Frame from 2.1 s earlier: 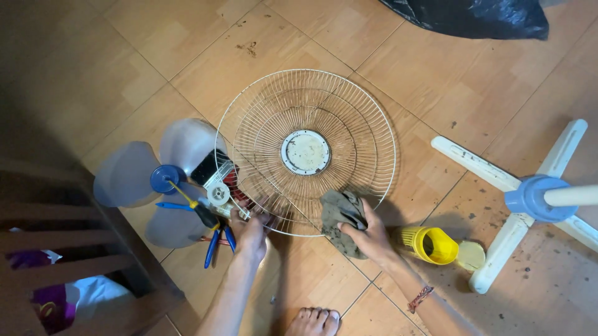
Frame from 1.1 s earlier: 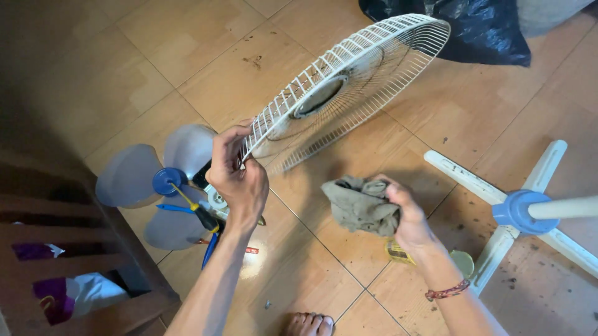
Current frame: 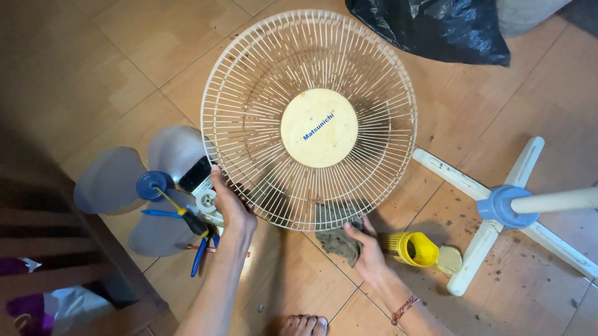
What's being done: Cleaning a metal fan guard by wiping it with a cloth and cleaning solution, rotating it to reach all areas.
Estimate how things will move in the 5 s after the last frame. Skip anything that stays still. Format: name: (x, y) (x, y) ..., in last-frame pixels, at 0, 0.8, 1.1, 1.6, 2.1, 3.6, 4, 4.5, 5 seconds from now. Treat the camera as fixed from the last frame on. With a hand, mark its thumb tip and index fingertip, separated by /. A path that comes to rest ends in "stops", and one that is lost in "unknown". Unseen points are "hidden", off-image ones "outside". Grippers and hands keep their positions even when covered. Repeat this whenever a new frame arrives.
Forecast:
white wire fan guard: (313, 123) (310, 122) (325, 111) (316, 130) (318, 160) (293, 130) (260, 131) (258, 121) (302, 154)
grey cleaning cloth: (340, 233) (313, 271) (322, 270) (323, 274) (321, 277) (322, 279) (322, 278) (323, 280) (320, 287)
left hand: (214, 167)/(232, 167) (221, 173)/(227, 198) (214, 175)/(230, 188) (226, 172)/(235, 201) (233, 166)/(247, 180) (301, 201)/(303, 218) (298, 194)/(300, 216) (307, 194)/(309, 215) (236, 180)/(250, 183)
right hand: (345, 228)/(356, 212) (302, 254)/(308, 238) (312, 254)/(318, 239) (313, 258)/(319, 242) (308, 259)/(323, 251) (307, 260)/(305, 251) (308, 261)/(310, 245) (307, 263)/(306, 255) (309, 266)/(317, 245)

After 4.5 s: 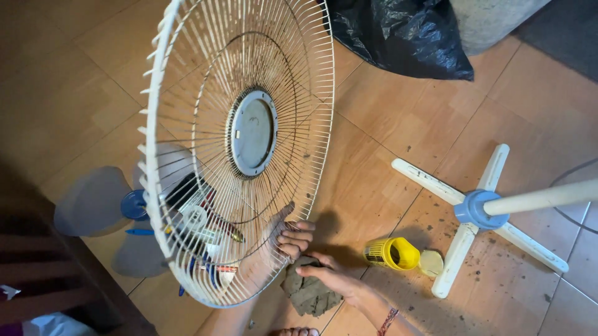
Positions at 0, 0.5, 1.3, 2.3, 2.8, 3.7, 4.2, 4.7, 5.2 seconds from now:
white wire fan guard: (245, 138) (287, 168) (296, 162) (301, 149) (303, 148) (335, 125) (313, 145) (291, 144) (325, 146)
grey cleaning cloth: (311, 287) (309, 295) (313, 293) (351, 191) (325, 136) (329, 113) (305, 130) (281, 126) (305, 138)
left hand: (293, 205)/(295, 226) (225, 195)/(238, 198) (220, 197)/(226, 212) (213, 184)/(232, 200) (217, 193)/(236, 201) (232, 192)/(249, 194) (212, 183)/(223, 199) (189, 187)/(211, 193) (249, 198)/(241, 194)
right hand: (296, 271)/(294, 264) (297, 275)/(305, 255) (298, 283)/(303, 262) (341, 202)/(360, 168) (361, 197)/(357, 166) (411, 171)/(402, 166) (387, 181)/(381, 187) (343, 187)/(346, 176) (370, 200)/(376, 188)

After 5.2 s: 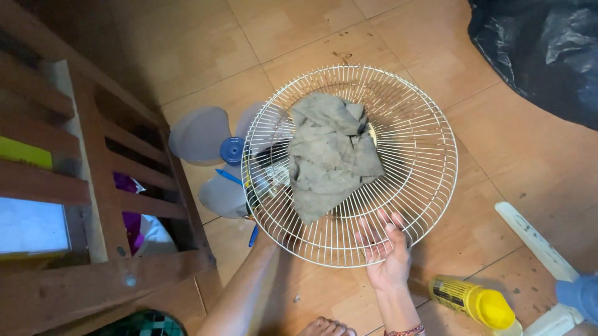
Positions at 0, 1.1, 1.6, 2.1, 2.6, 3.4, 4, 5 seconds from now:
white wire fan guard: (349, 164) (378, 205) (366, 203) (356, 200) (359, 205) (359, 206) (363, 206) (356, 206)
grey cleaning cloth: (331, 154) (343, 197) (351, 195) (339, 195) (345, 199) stops
small clear spray bottle: hidden (237, 189) (306, 220) (287, 230) (297, 230) (307, 213) hidden hidden
left hand: (267, 201)/(260, 196) (235, 198)/(255, 182) (308, 193)/(322, 207) (297, 193)/(302, 212) (315, 181)/(322, 209) (331, 201)/(303, 244) (332, 222)/(302, 246) (337, 190)/(289, 218)
right hand: (386, 227)/(394, 216) (428, 275)/(429, 257) (419, 283)/(420, 265) (410, 279)/(409, 261) (414, 283)/(414, 266) (411, 282)/(412, 266) (417, 280)/(418, 264) (413, 280)/(413, 262)

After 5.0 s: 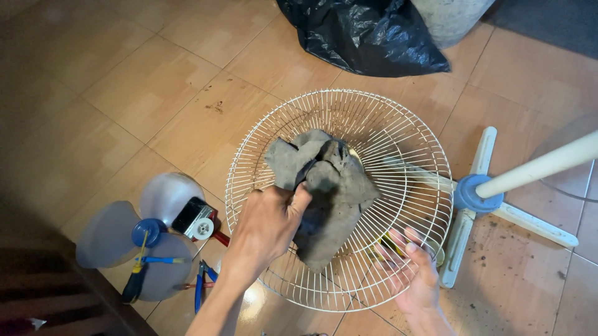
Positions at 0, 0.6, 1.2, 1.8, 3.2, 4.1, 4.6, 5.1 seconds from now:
white wire fan guard: (338, 196) (332, 198) (326, 205) (357, 179) (324, 162) (312, 186) (309, 176) (313, 177)
grey cleaning cloth: (324, 194) (308, 214) (298, 226) (346, 175) (329, 157) (359, 130) (292, 206) (317, 169)
small clear spray bottle: hidden (336, 162) (317, 194) (300, 221) (245, 238) (252, 252) (250, 251) (240, 256)
left hand: (306, 184)/(270, 223) (358, 158)/(328, 192) (390, 121)/(361, 163) (321, 204)/(304, 251) (245, 231)/(244, 239) (255, 245)/(280, 226) (255, 245)/(253, 255) (248, 257)/(247, 260)
right hand: (409, 246)/(405, 231) (397, 253)/(395, 236) (391, 261)/(386, 243) (435, 237)/(434, 223) (416, 224)/(418, 208) (379, 121)/(393, 112) (296, 245)/(294, 235) (304, 187)/(299, 149)

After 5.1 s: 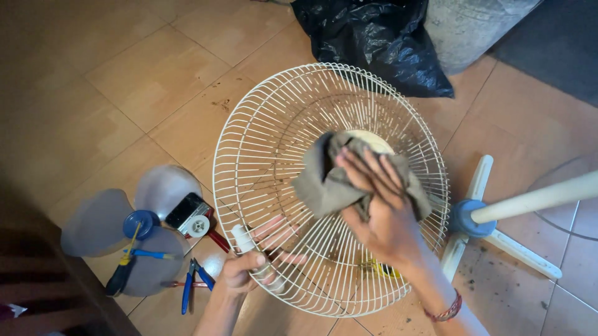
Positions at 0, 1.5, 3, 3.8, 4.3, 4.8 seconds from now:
white wire fan guard: (336, 186) (329, 185) (312, 158) (322, 170) (329, 173) (338, 176)
grey cleaning cloth: (355, 179) (363, 194) (324, 269) (338, 258) (394, 227) (422, 131)
small clear spray bottle: (256, 259) (249, 260) (237, 240) (241, 246) (245, 260) (249, 278)
left hand: (264, 260)/(262, 263) (257, 270)/(272, 238) (251, 241)/(270, 254) (259, 253)/(272, 216) unknown
right hand: (339, 196)/(340, 158) (354, 209)/(352, 179) (301, 307)/(287, 277) (341, 278)/(315, 260) (424, 229)/(403, 204) (445, 148)/(427, 104)

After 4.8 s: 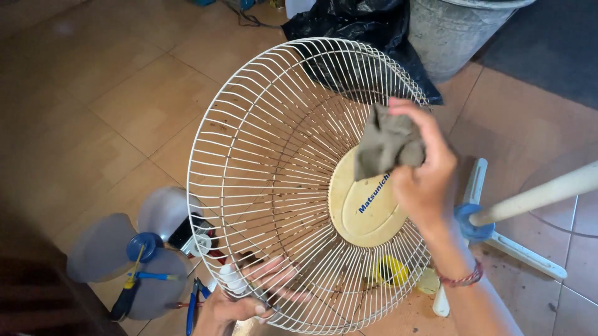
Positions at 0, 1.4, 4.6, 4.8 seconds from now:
white wire fan guard: (322, 188) (290, 163) (273, 147) (247, 143)
grey cleaning cloth: (388, 143) (275, 250) (319, 236) (351, 208)
small clear spray bottle: (242, 290) (217, 251) (206, 256) (206, 264)
left hand: (263, 305)/(281, 258) (239, 267)/(255, 259) (222, 257)/(217, 213) (207, 260)/(199, 207)
right hand: (410, 156)/(388, 119) (269, 289)/(254, 279) (307, 286)/(283, 283) (339, 233)/(342, 228)

